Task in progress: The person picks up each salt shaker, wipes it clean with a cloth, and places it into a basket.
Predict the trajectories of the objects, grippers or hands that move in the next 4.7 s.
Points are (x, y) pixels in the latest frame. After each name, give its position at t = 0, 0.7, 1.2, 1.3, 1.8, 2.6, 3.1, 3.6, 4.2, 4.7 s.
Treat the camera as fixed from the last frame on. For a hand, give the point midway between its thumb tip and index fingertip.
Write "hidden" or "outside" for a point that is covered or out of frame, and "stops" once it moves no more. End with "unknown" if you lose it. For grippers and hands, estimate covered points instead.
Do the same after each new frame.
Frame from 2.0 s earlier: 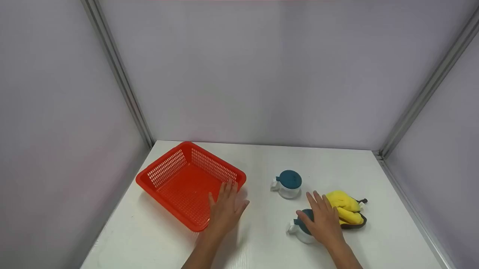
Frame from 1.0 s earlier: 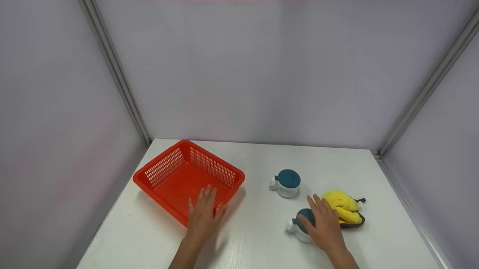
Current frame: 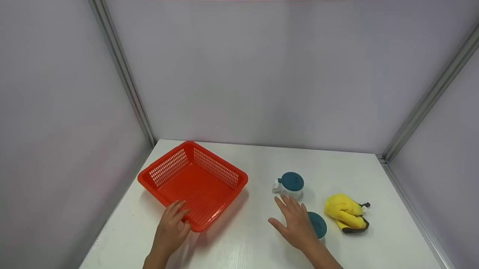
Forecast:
left hand: (188, 215) (189, 216) (194, 219) (197, 219) (204, 219) (211, 220) (189, 216) (174, 214) (174, 215) (182, 211)
right hand: (270, 208) (236, 225) unknown

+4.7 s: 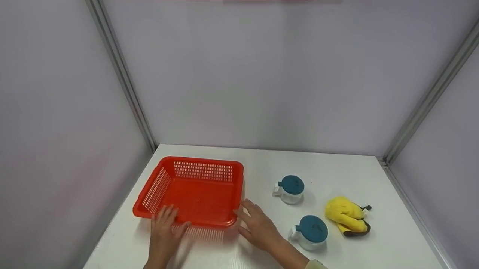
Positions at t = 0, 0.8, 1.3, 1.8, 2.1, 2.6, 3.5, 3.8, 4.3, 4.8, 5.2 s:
salt shaker with teal lid: (311, 232) (311, 232) (311, 232) (311, 232) (311, 232) (311, 232) (311, 232) (311, 232) (312, 232) (306, 231) (298, 229)
left hand: (183, 215) (227, 213) (256, 214) (276, 216) (281, 216) (291, 224) (298, 235) (297, 236) (300, 233) (292, 231) (284, 230)
right hand: (232, 217) (277, 205) (302, 204) (321, 205) (331, 206) (341, 207) (332, 217) (333, 217) (333, 219) (333, 220) (337, 219)

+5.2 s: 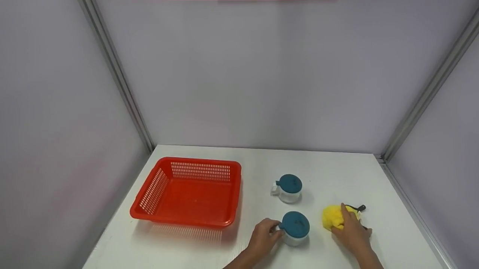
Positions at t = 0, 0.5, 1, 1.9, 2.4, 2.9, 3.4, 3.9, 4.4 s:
yellow cloth with dark trim: (338, 217) (336, 219) (338, 221) (335, 227) (338, 228) (335, 224) (333, 226) stops
left hand: (282, 229) (276, 228) (275, 227) (274, 223) (274, 223) (274, 222) (275, 224) stops
right hand: (335, 217) (330, 222) (332, 223) (326, 225) (339, 222) (333, 226) (325, 226) (329, 229) (329, 230)

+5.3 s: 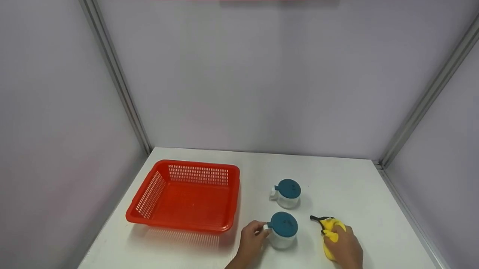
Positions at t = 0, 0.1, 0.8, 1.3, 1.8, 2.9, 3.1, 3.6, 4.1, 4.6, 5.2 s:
salt shaker with teal lid: (283, 229) (283, 229) (282, 225) (283, 223) (282, 220) (277, 220) (277, 220) (276, 218) (276, 214) (270, 209) (269, 207)
yellow cloth with dark trim: (332, 233) (332, 233) (333, 233) (323, 229) (313, 228) (299, 231) (298, 231) (296, 228) (292, 226) (284, 223) (278, 222)
left hand: (269, 228) (269, 227) (267, 224) (267, 221) (266, 219) (261, 217) (261, 217) (261, 216) (260, 215) stops
right hand: (328, 235) (328, 236) (329, 231) (325, 221) (314, 216) (298, 216) (297, 215) (294, 214) (291, 214) (285, 210) (281, 211)

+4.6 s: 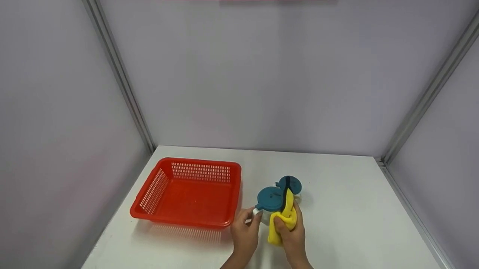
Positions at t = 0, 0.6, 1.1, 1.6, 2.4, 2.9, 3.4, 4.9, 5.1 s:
right hand: (285, 206) (281, 206) (279, 208) (282, 208) (290, 207) (293, 207) (293, 204) (297, 201) (297, 202)

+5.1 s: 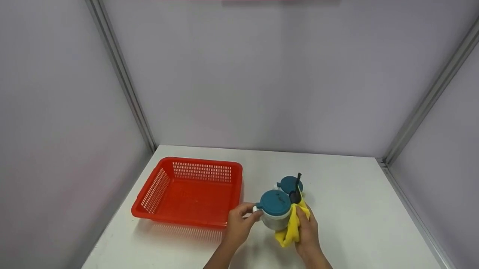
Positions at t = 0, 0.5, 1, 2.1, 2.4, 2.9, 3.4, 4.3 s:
right hand: (298, 202) (298, 203) (297, 204) (291, 207) (289, 209) (289, 209) (293, 207) (295, 204)

